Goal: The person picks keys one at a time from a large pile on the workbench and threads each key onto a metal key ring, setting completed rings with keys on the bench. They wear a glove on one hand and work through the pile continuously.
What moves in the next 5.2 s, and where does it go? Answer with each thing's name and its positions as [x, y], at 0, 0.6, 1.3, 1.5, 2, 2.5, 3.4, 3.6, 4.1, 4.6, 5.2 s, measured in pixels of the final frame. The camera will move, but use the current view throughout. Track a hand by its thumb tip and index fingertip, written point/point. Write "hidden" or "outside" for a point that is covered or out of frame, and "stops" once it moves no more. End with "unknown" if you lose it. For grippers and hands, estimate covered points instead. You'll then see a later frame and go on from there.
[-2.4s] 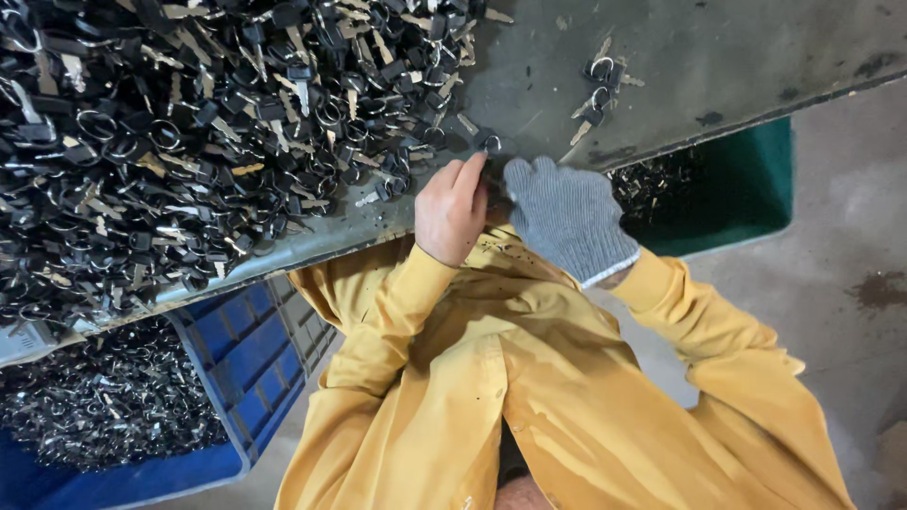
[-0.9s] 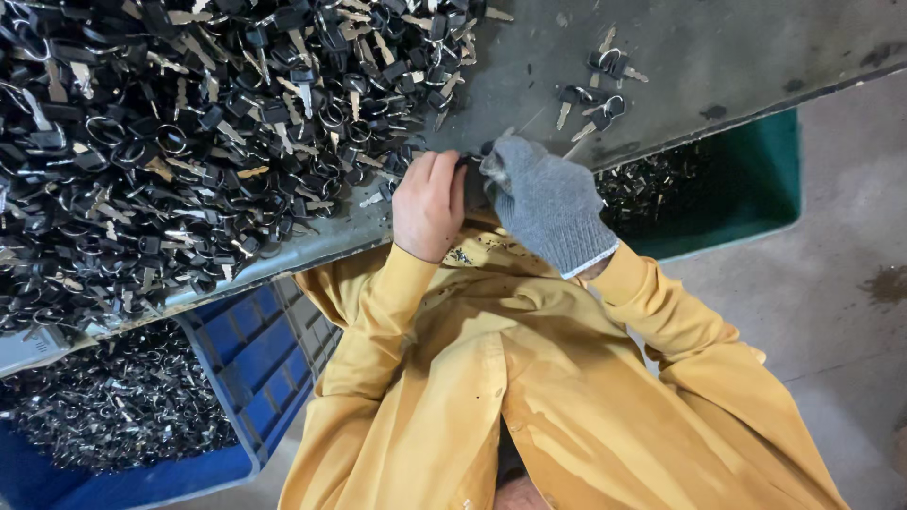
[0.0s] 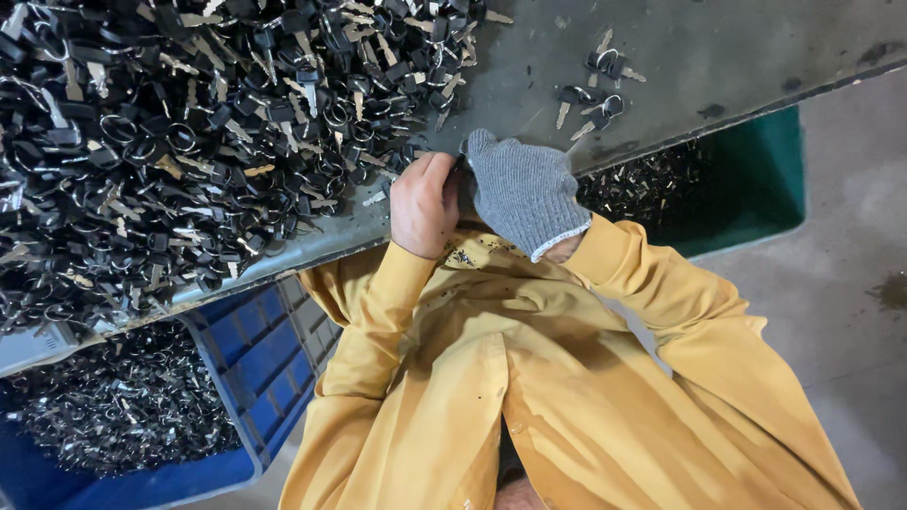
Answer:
small metal blade tool: hidden hidden hidden [480, 173] [479, 176] [475, 176] [480, 175] [484, 185] [507, 156] [514, 146] [484, 182]
black-headed keys on ring: [462, 162] [465, 166] [475, 148] [473, 151] [464, 148] [463, 151] [463, 145] [465, 164] [476, 166] [482, 174] [474, 155]
left hand: [447, 183]/[453, 164] [456, 180]/[455, 166] [453, 181]/[453, 162] [451, 187]/[451, 165] [447, 204]/[451, 170] [447, 195]/[450, 168] [452, 173]/[448, 137] [457, 181]/[461, 152] [459, 190]/[473, 164] [476, 190]/[470, 170] [457, 196]/[461, 180]
right hand: [478, 175]/[489, 159] [491, 176]/[503, 162] [498, 179]/[506, 165] [479, 185]/[497, 164] [469, 189]/[493, 171] [476, 184]/[489, 165] [474, 189]/[496, 162] [471, 190]/[486, 168] [482, 182]/[506, 138] [503, 166]/[522, 134] [482, 195]/[495, 175]

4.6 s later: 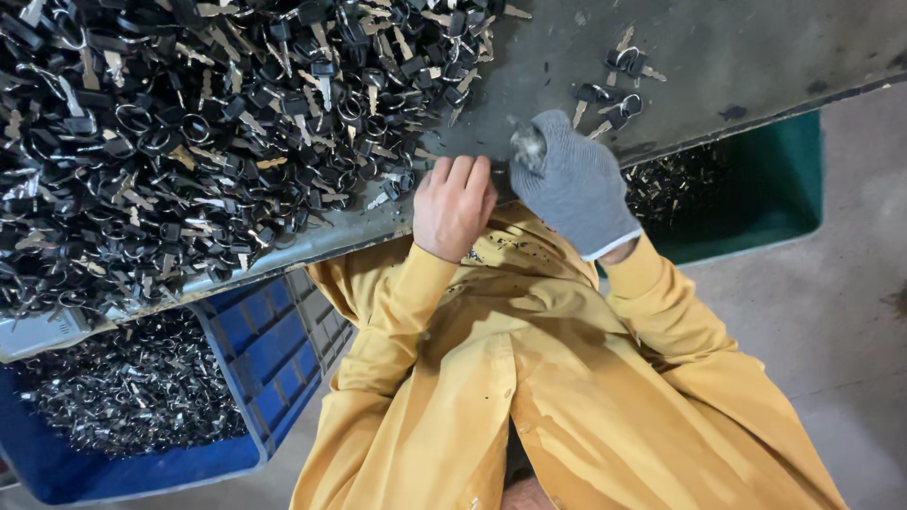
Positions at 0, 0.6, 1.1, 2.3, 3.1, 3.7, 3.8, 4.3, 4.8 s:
small metal blade tool: [527, 143] [495, 179] hidden [494, 198] [516, 141] [491, 175] [487, 176] [491, 190] [491, 182]
black-headed keys on ring: [495, 171] [487, 152] [475, 153] [474, 175] [559, 115] stops
black-headed keys on ring: hidden hidden hidden hidden [401, 173] [467, 170] [467, 170] [472, 174] [483, 163]
left hand: [487, 187]/[482, 166] [468, 193]/[472, 176] [469, 190]/[471, 164] [467, 190]/[475, 157] [407, 190]/[394, 175] [459, 188]/[456, 172] [459, 190]/[457, 173] [459, 197]/[457, 181] [465, 197]/[465, 184]
right hand: [515, 164]/[536, 132] [493, 192]/[507, 172] [494, 201]/[510, 181] [479, 203]/[484, 167] [505, 164]/[516, 130] [482, 190]/[504, 173] [478, 187]/[502, 173] [489, 198]/[506, 185] [496, 182]/[507, 162]

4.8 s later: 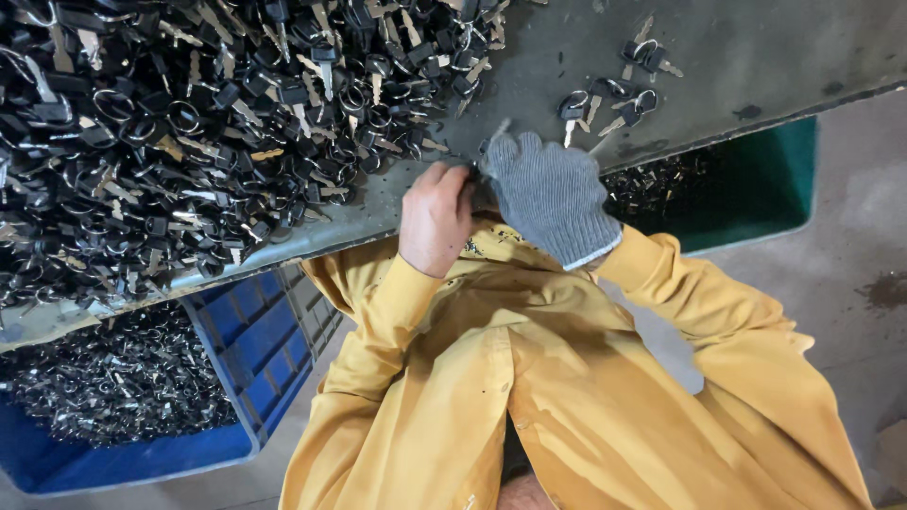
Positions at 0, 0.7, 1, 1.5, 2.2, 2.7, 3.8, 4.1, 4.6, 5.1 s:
small metal blade tool: [494, 174] [493, 163] [488, 172] [500, 151] [497, 170] [496, 166] [507, 177] [509, 173] [557, 101] [577, 105]
black-headed keys on ring: [485, 153] [479, 146] [476, 149] [475, 144] [480, 151] [474, 153] [482, 168] [488, 165] [549, 129] [622, 86]
black-headed keys on ring: hidden hidden hidden hidden hidden hidden hidden hidden [462, 101] [458, 128]
black-headed keys on ring: [646, 54] [646, 54] [646, 54] [646, 54] [646, 54] [646, 54] [646, 54] [646, 54] [649, 45] [690, 39]
black-headed keys on ring: [635, 109] [635, 109] [635, 109] [635, 109] [635, 109] [635, 109] [635, 109] [635, 109] [645, 98] [678, 107]
left hand: [465, 188]/[465, 174] [458, 175]/[455, 158] [458, 181]/[456, 166] [481, 194]/[472, 175] [465, 179]/[463, 163] [464, 175]/[453, 147] [474, 190]/[472, 153] [487, 181]/[489, 141] [447, 148]/[474, 103] [436, 179]/[461, 139]
right hand: [499, 174]/[510, 153] [488, 179]/[509, 156] [486, 182]/[501, 160] [490, 168]/[515, 144] [492, 182]/[510, 166] [488, 179]/[513, 162] [492, 191]/[515, 170] [497, 187]/[508, 173] [543, 120]/[566, 88] [548, 132]/[578, 86]

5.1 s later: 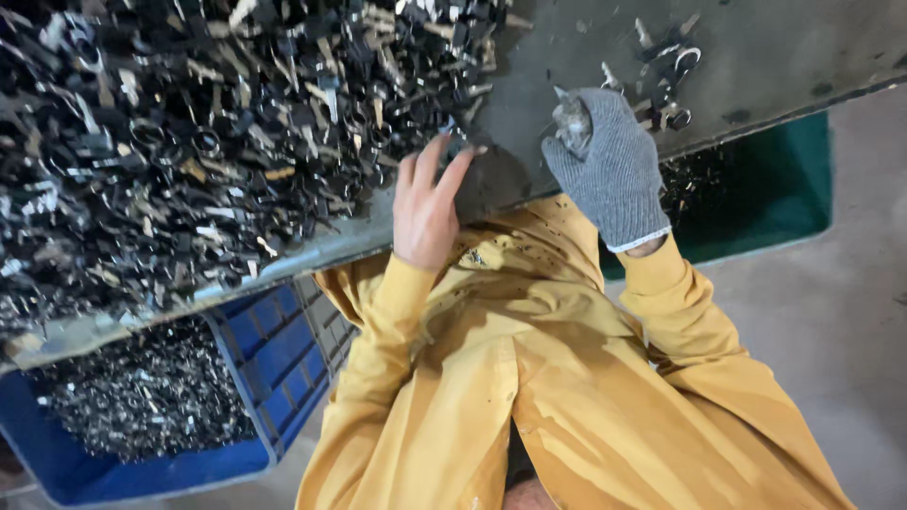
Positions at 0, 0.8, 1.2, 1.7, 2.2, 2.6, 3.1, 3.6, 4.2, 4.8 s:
small metal blade tool: [571, 119] [510, 169] [495, 181] [503, 180] [497, 176] [493, 173] [499, 175] [503, 175] [496, 171] [507, 188]
black-headed keys on ring: [459, 146] [486, 157] [478, 172] [469, 166] [475, 162] [478, 169] [482, 168] stops
left hand: [441, 194]/[462, 156] [477, 177]/[471, 167] [470, 184]/[466, 167] [458, 176]/[454, 163] [463, 172]/[461, 159] [465, 179]/[464, 164] [467, 182]/[466, 164] [467, 191]/[468, 167] [470, 195]/[473, 170] [481, 179]/[471, 152]
right hand: [545, 146]/[572, 101] [507, 181]/[527, 164] [494, 191]/[512, 178] [500, 192]/[519, 176] [513, 175]/[524, 162] [494, 184]/[509, 166] [492, 186]/[515, 171] [496, 182]/[515, 167] [495, 187]/[515, 167] [502, 194]/[523, 179]

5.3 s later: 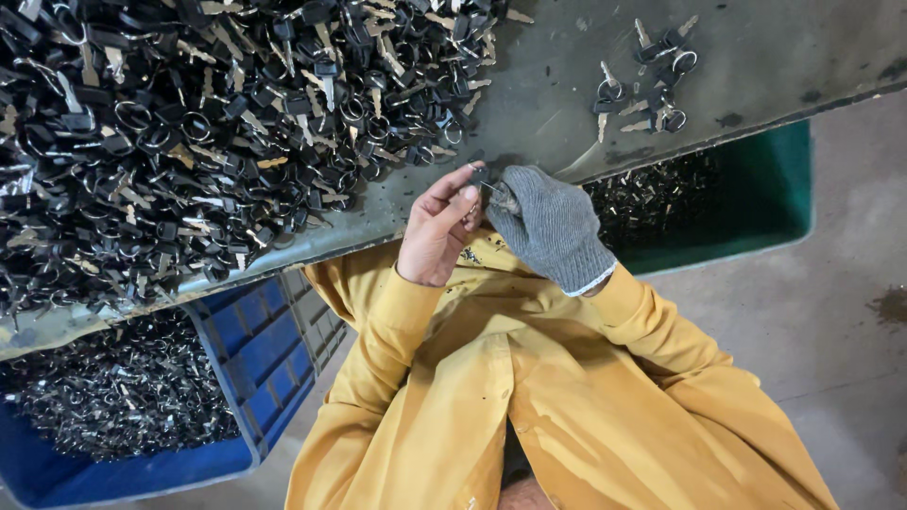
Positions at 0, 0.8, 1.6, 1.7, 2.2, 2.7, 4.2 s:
small metal blade tool: [503, 198] [510, 193] [507, 174] [507, 175] [488, 178] [500, 179] [499, 179]
black-headed keys on ring: [482, 177] [479, 171] [477, 159] [477, 162] [475, 163] [466, 157] [481, 154]
left hand: [473, 193]/[479, 164] [475, 191]/[473, 156] [467, 190]/[466, 171] [468, 191]/[464, 174] [462, 197]/[466, 177] [463, 186]/[456, 161] [471, 187]/[471, 173]
right hand: [492, 204]/[507, 184] [497, 207]/[517, 185] [501, 194]/[510, 187] [504, 194]/[512, 184] [487, 188]/[504, 173] [488, 190]/[514, 175] [497, 186]/[513, 171]

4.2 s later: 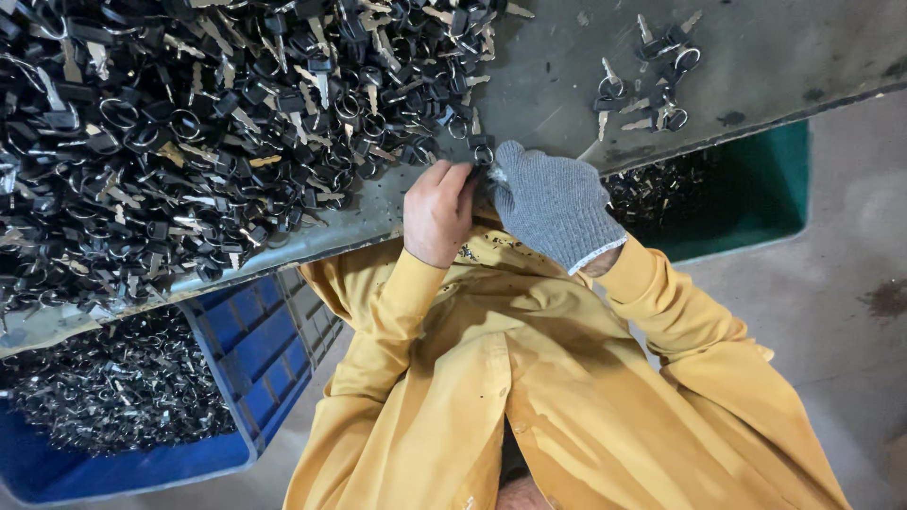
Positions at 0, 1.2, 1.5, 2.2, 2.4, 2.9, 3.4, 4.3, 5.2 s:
small metal blade tool: [497, 176] [490, 179] [495, 188] [529, 160] [522, 162] [514, 153] [498, 163] hidden [497, 190]
black-headed keys on ring: [479, 150] [476, 142] [478, 165] [498, 152] [525, 117] [594, 75] stops
black-headed keys on ring: hidden hidden hidden hidden [444, 106] [474, 165] [479, 154] [488, 141] [478, 168]
left hand: [468, 183]/[469, 169] [464, 178]/[462, 147] [467, 183]/[475, 151] [482, 197]/[484, 154] [437, 163]/[456, 104] [490, 170]/[485, 154] [465, 178]/[463, 159] [466, 173]/[463, 160] [469, 186]/[476, 150]
right hand: [495, 183]/[511, 167] [487, 193]/[503, 172] [483, 197]/[497, 172] [509, 178]/[527, 153] [515, 172]/[528, 137] [502, 171]/[510, 128] [493, 174]/[511, 159] [506, 178]/[519, 169] [481, 199]/[506, 175]

